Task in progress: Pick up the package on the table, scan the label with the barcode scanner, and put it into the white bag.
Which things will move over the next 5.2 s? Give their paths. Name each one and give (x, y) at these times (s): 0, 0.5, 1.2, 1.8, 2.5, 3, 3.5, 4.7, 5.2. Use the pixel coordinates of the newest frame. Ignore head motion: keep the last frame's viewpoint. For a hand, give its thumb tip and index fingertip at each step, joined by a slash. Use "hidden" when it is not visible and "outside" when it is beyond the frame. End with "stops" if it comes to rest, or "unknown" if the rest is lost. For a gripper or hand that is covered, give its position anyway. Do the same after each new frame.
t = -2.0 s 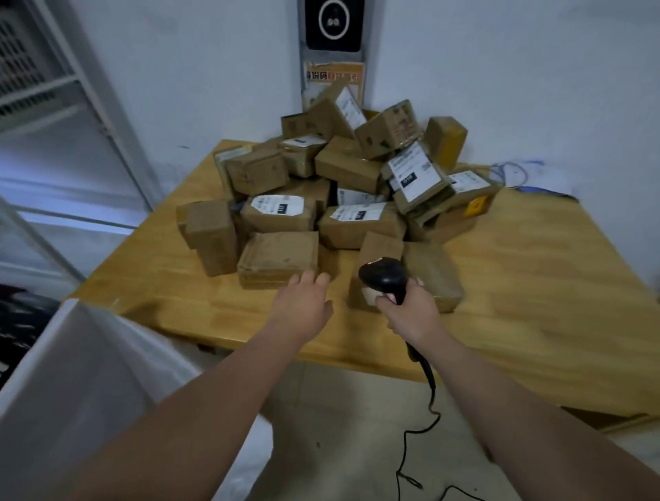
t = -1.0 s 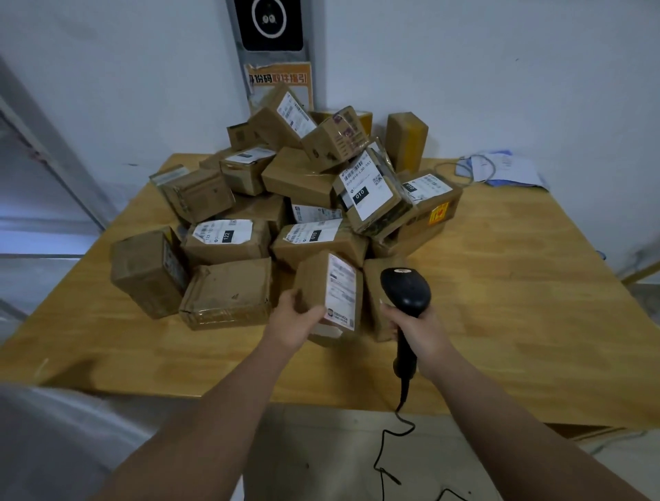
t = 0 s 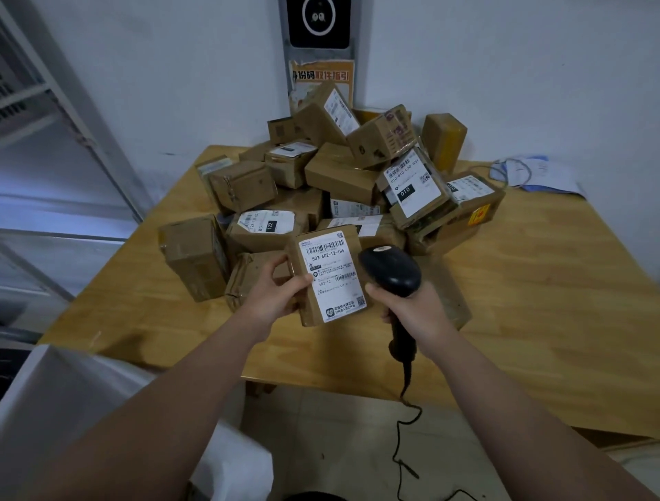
black corded barcode scanner: (393, 276) (377, 285) (370, 285) (376, 296) (375, 301) (295, 382) (188, 482) (190, 446) (298, 380)
small cardboard box with large white label: (329, 275) (322, 279) (315, 279) (314, 282) (314, 288) (249, 388) outside outside hidden
left hand: (312, 276)/(292, 255) (311, 281)/(286, 257) (306, 283)/(280, 258) (304, 286)/(275, 261) (306, 293)/(271, 266) (236, 400)/(206, 388) outside (142, 485)/(140, 472) (232, 403)/(230, 372)
right hand: (365, 287)/(373, 284) (355, 301)/(360, 310) (349, 303)/(355, 313) (352, 312)/(358, 323) (352, 319)/(359, 327) (281, 416)/(291, 421) outside/(190, 480) (186, 470)/(193, 442) (286, 405)/(296, 377)

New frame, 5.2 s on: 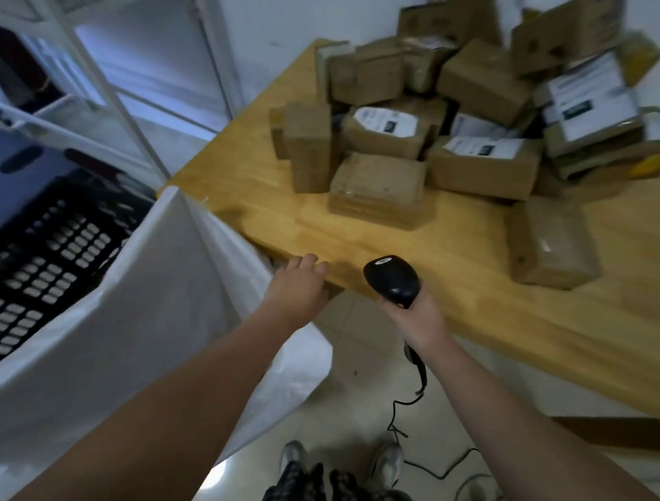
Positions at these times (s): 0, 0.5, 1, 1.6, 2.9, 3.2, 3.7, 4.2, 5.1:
black corded barcode scanner: (394, 282) (487, 212) (430, 180) (490, 206) (481, 212) (490, 209) (484, 210) (474, 215) (331, 302)
flat cardboard box with handwritten numbers on its label: (378, 189) (378, 189) (378, 177) (421, 179) (432, 217) (444, 216) (442, 215) (442, 215) (228, 337)
left hand: (326, 285)/(326, 259) (396, 237)/(390, 212) (351, 184)/(331, 193) (351, 155)/(366, 182) (424, 244)/(397, 206) (410, 217)/(392, 198) (380, 213)/(368, 197) (427, 223)/(410, 230) (241, 346)/(220, 362)
right hand: (379, 300)/(390, 280) (467, 227)/(480, 212) (406, 185)/(412, 190) (467, 183)/(468, 204) (459, 223)/(464, 231) (475, 225)/(478, 236) (469, 228)/(471, 235) (459, 231)/(465, 224) (319, 329)/(318, 313)

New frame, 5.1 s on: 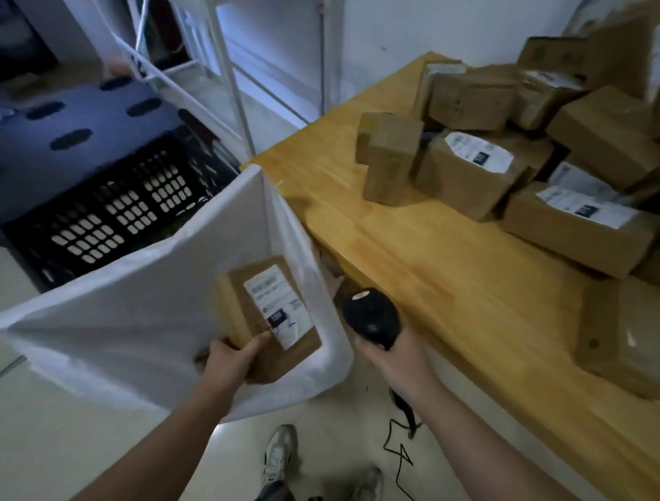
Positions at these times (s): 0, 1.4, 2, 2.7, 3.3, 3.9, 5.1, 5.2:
black corded barcode scanner: (372, 319) (320, 298) (313, 279) (335, 299) (358, 286) (642, 336) outside outside
flat cardboard box with handwritten numbers on its label: (268, 317) (275, 315) (286, 319) (276, 320) (249, 354) hidden hidden hidden
taped cardboard box with pale QR-code label: (622, 333) (622, 333) (622, 333) (622, 333) (622, 333) (622, 333) (593, 342) (589, 333)
left hand: (276, 329)/(252, 335) (283, 327)/(264, 305) (288, 327)/(276, 308) (274, 328)/(260, 304) (282, 296)/(281, 273) (523, 303)/(525, 268) (630, 330)/(618, 329) (619, 310)/(615, 297)
right hand: (352, 341)/(356, 325) (312, 305)/(328, 278) (303, 293)/(324, 276) (336, 312)/(340, 299) (349, 303)/(365, 290) (608, 351)/(637, 350) outside outside

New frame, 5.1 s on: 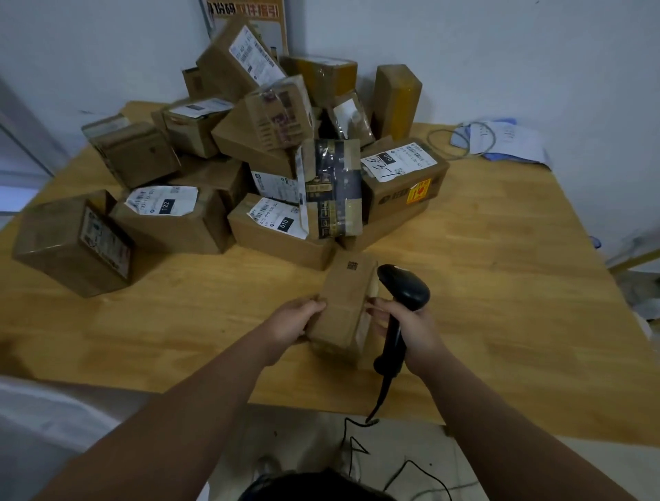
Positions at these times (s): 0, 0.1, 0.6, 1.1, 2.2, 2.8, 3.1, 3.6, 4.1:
black corded barcode scanner: (404, 292) (395, 290) (389, 291) (398, 267) (326, 229) (343, 240) (320, 232) (265, 244) (259, 221)
taped cardboard box with pale QR-code label: (343, 304) (338, 299) (295, 313) (268, 279) (271, 275) (279, 209) (241, 226) (225, 246) (235, 255)
left hand: (325, 298)/(328, 297) (312, 286)/(315, 272) (289, 305)/(281, 297) (233, 269)/(227, 257) (228, 272)/(238, 240) (261, 222)/(254, 218) (224, 234)/(206, 211) (213, 250)/(197, 230) (217, 252)/(212, 246)
right hand: (374, 303)/(374, 297) (367, 303)/(365, 296) (361, 300)/(367, 291) (359, 269)/(418, 257) (290, 250)/(298, 227) (299, 226)/(321, 222) (294, 240)/(301, 246) (249, 257)/(255, 288) (246, 237)/(248, 257)

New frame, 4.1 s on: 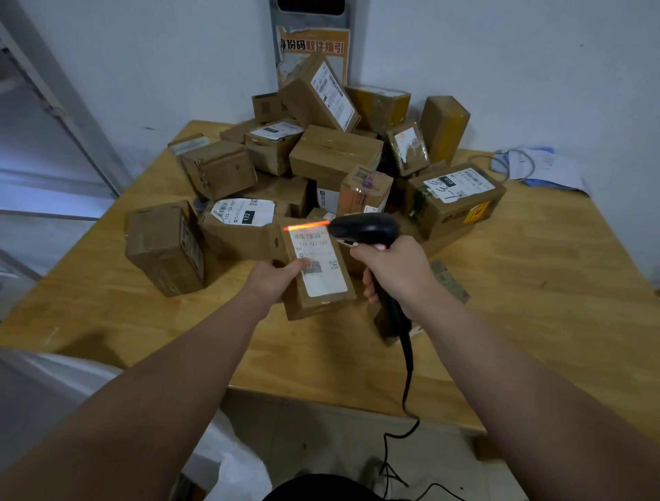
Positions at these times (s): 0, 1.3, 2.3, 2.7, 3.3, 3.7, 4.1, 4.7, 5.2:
black corded barcode scanner: (368, 234) (231, 417) (142, 486) (154, 479) (212, 424) (385, 348) (500, 309) (499, 296) (464, 284)
taped cardboard box with pale QR-code label: (313, 264) (174, 450) outside outside outside stops
cardboard box with black tape and 010 label: (443, 287) (443, 287) (443, 287) (443, 287) (443, 287) (443, 287) (411, 293) (411, 281) (389, 279)
left hand: (307, 260)/(297, 255) (176, 454)/(161, 442) outside outside (141, 440)/(141, 415) (290, 358)/(288, 327) (432, 331)/(408, 276) (428, 301)/(402, 302) (404, 286)/(379, 285)
right hand: (355, 248)/(356, 265) (221, 452)/(238, 466) outside (153, 500)/(156, 495) (210, 450)/(214, 465) (376, 378)/(388, 395) (486, 330)/(487, 339) (468, 305)/(472, 294) (447, 312)/(448, 314)

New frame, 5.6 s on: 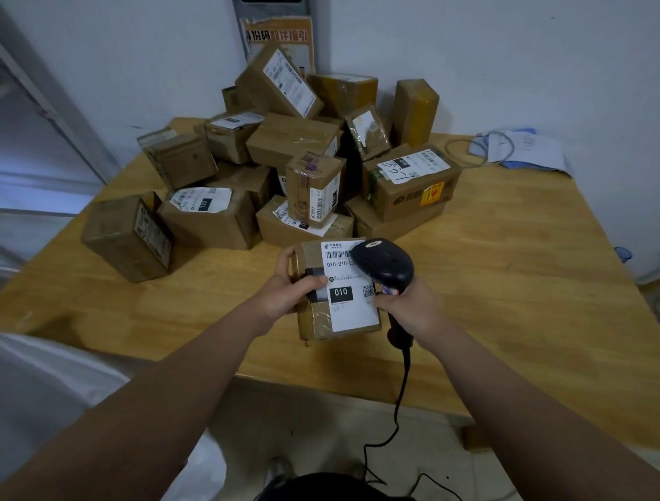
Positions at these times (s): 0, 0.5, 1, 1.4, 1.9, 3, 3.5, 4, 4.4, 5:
black corded barcode scanner: (385, 269) (368, 281) (365, 282) (347, 290) (143, 374) (120, 402) (119, 384) (118, 374) (193, 308) (250, 231)
cardboard box with black tape and 010 label: (336, 288) (309, 281) (308, 280) (302, 287) (67, 422) (46, 480) (81, 439) (81, 439) hidden hidden
left hand: (326, 279)/(302, 246) (302, 277)/(272, 246) (303, 276)/(271, 244) (300, 284)/(255, 260) (68, 429)/(20, 415) (90, 466)/(41, 459) (109, 436)/(74, 427) (49, 440)/(36, 419) (112, 350)/(96, 318) (206, 264)/(189, 241)
right hand: (372, 296)/(375, 291) (352, 295)/(358, 307) (350, 299)/(354, 309) (330, 310)/(334, 311) (122, 418)/(129, 393) (140, 411)/(110, 413) (144, 397)/(125, 390) (131, 393)/(132, 370) (202, 336)/(205, 324) (245, 258)/(252, 262)

